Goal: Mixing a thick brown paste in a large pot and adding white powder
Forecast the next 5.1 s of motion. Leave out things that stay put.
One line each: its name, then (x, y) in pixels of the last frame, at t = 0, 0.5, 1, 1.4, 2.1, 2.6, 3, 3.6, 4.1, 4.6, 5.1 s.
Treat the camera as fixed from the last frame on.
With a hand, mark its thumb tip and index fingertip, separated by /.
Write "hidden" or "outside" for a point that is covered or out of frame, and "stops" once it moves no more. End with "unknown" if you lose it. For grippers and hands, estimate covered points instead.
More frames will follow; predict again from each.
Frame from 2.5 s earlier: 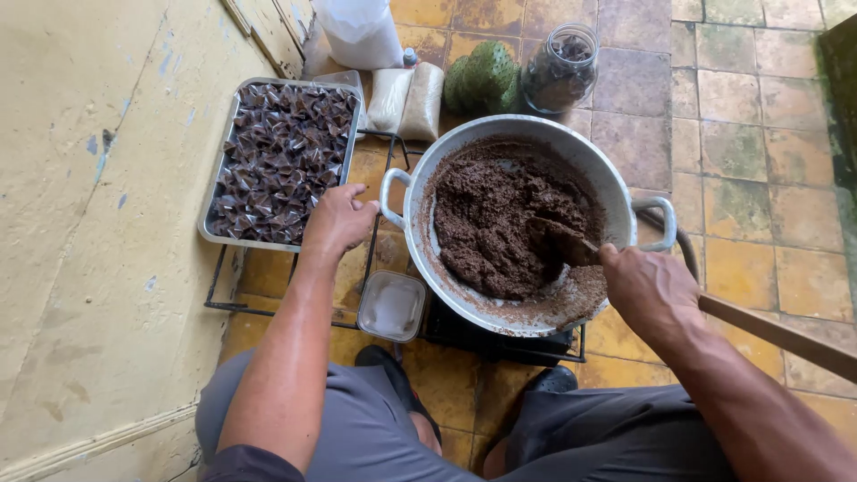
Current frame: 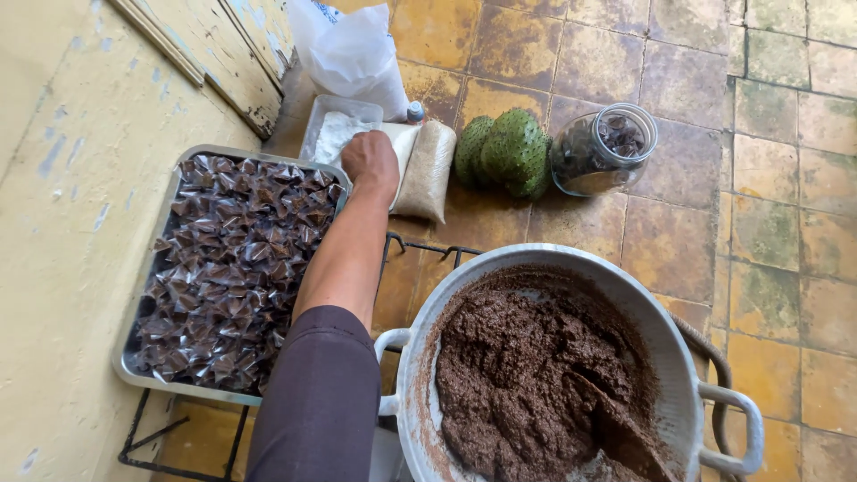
long wooden stirring paddle: (636, 449) (678, 467) outside hidden hidden hidden hidden hidden hidden hidden hidden
clear plastic container of white powder: (339, 134) (395, 134) (452, 139) (495, 393) outside outside outside outside outside outside outside
metal spoon: hidden hidden (423, 135) (460, 337) outside outside outside outside outside (654, 480) (642, 476)
left hand: (373, 146)/(376, 154) (416, 159)/(421, 168) (463, 177)/(451, 195) (485, 411)/(458, 421) outside outside outside outside outside outside outside

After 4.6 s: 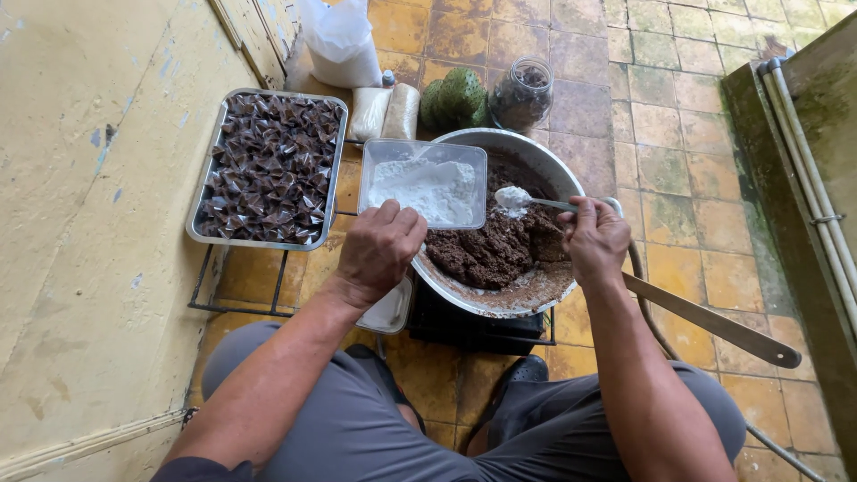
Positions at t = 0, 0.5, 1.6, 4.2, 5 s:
long wooden stirring paddle: (667, 300) (667, 300) (667, 300) (667, 300) (672, 353)
clear plastic container of white powder: (423, 185) (404, 174) (432, 119) (320, 90) (276, 135)
metal spoon: (546, 202) (543, 209) (473, 146) (331, 102) hidden
left hand: (411, 223)/(411, 231) (399, 214)/(403, 219) (431, 150)/(430, 169) (356, 107)/(357, 112) (390, 236)/(369, 225)
right hand: (587, 198)/(571, 201) (573, 200)/(561, 205) (533, 221)/(535, 170) (611, 287)/(602, 229) (598, 302)/(603, 296)

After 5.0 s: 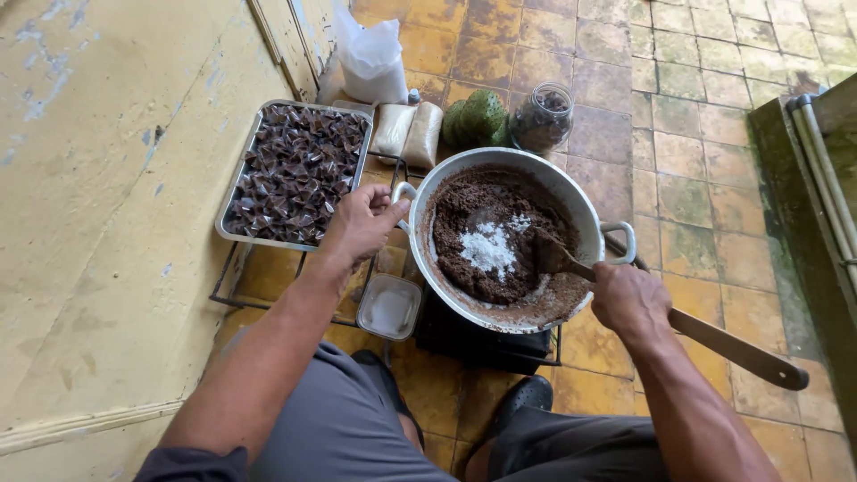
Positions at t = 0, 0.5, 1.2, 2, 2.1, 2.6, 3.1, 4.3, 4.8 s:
long wooden stirring paddle: (669, 316) (690, 304) (637, 274) (658, 302) (635, 293) (648, 286) (689, 297) (694, 278) (654, 307)
left hand: (407, 203)/(385, 194) (395, 194)/(380, 188) (391, 192)/(394, 190) (389, 191)/(392, 186) (389, 190)/(392, 185) (388, 189)/(392, 184) (391, 188)/(388, 179) stops
right hand: (595, 291)/(600, 288) (628, 275)/(621, 262) (589, 254)/(582, 245) (589, 271)/(591, 277) (577, 266)/(574, 264) (594, 251)/(577, 233) (625, 264)/(623, 254) (637, 253)/(621, 236) (585, 273)/(584, 273)

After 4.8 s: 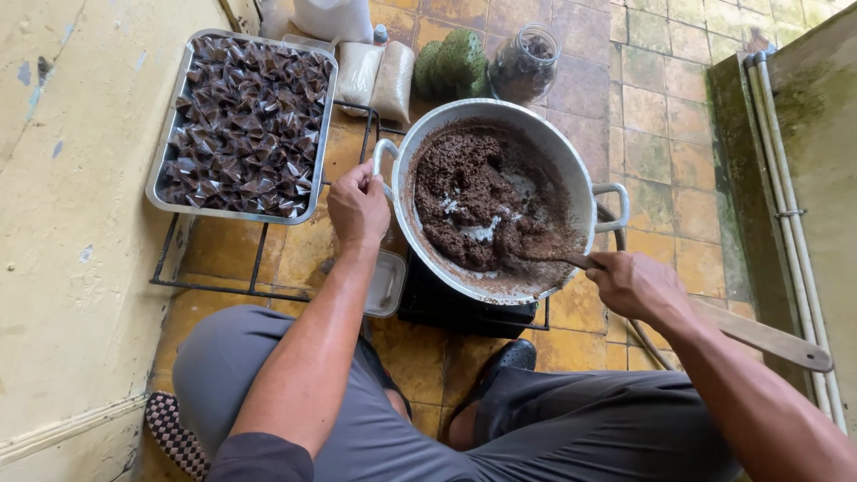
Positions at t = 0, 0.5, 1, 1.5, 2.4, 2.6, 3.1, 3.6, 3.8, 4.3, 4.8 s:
long wooden stirring paddle: (656, 291) (653, 276) (659, 217) (637, 205) (643, 192) (654, 193) (628, 203) (639, 178) (640, 165) (643, 182) (649, 177)
right hand: (593, 265)/(589, 262) (607, 245)/(594, 228) (602, 188)/(604, 185) (591, 199)/(568, 188) (574, 193)/(553, 184) (608, 192)/(585, 182) (574, 192)/(569, 182) (585, 192)/(560, 188) (595, 173)/(573, 170) (553, 197)/(548, 196) (601, 195)/(552, 176)

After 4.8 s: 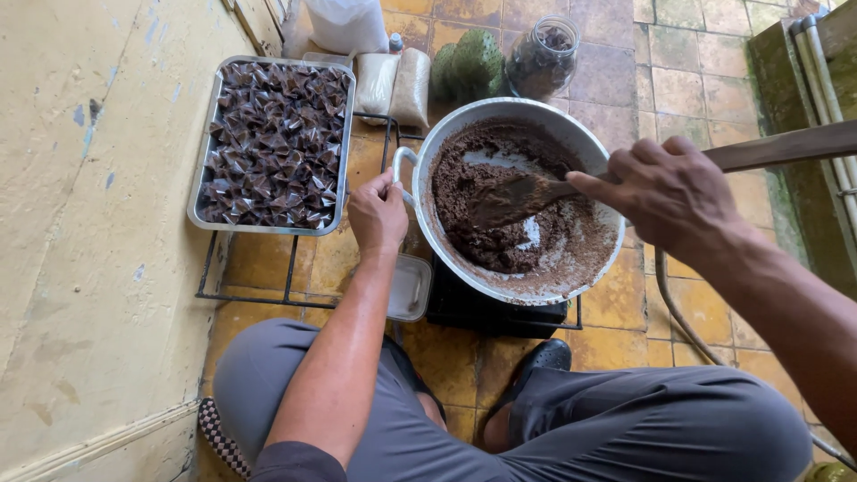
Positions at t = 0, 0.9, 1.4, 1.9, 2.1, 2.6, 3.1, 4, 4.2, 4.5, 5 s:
long wooden stirring paddle: (676, 166) (678, 175) (703, 185) (626, 182) (669, 186) (710, 220) (637, 278) (676, 217) (642, 197) (705, 222) (656, 175)
right hand: (626, 188)/(573, 172) (631, 188)/(579, 169) (660, 197)/(619, 189) (572, 179)/(535, 164) (608, 194)/(568, 184) (673, 220)/(628, 203) (553, 259)/(556, 256) (593, 200)/(567, 175) (573, 183)/(545, 165) (652, 207)/(632, 197) (611, 172)/(602, 177)

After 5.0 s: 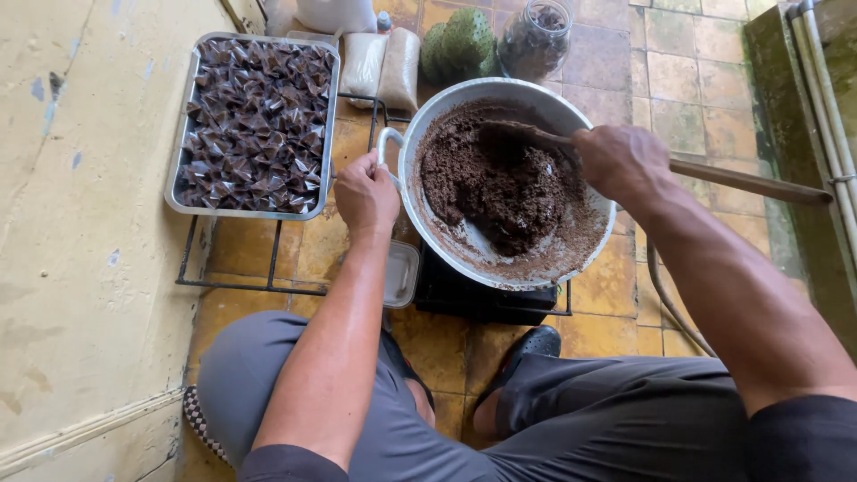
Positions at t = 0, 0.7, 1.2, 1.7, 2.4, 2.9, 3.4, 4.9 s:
long wooden stirring paddle: (649, 159) (695, 142) (719, 184) (723, 268) (688, 241) (648, 216) (680, 205) (700, 264)
left hand: (381, 168)/(380, 153) (359, 155)/(370, 163) (369, 162)/(383, 156) (373, 161)/(381, 160) (367, 164)/(381, 160) (373, 177)/(383, 168) (392, 194)/(391, 187) (390, 181)/(392, 185)
right hand: (604, 156)/(595, 161) (654, 145)/(640, 131) (685, 168)/(647, 162) (655, 241)/(648, 243) (643, 221)/(620, 197) (596, 192)/(596, 189) (629, 198)/(603, 175) (625, 246)/(623, 248)

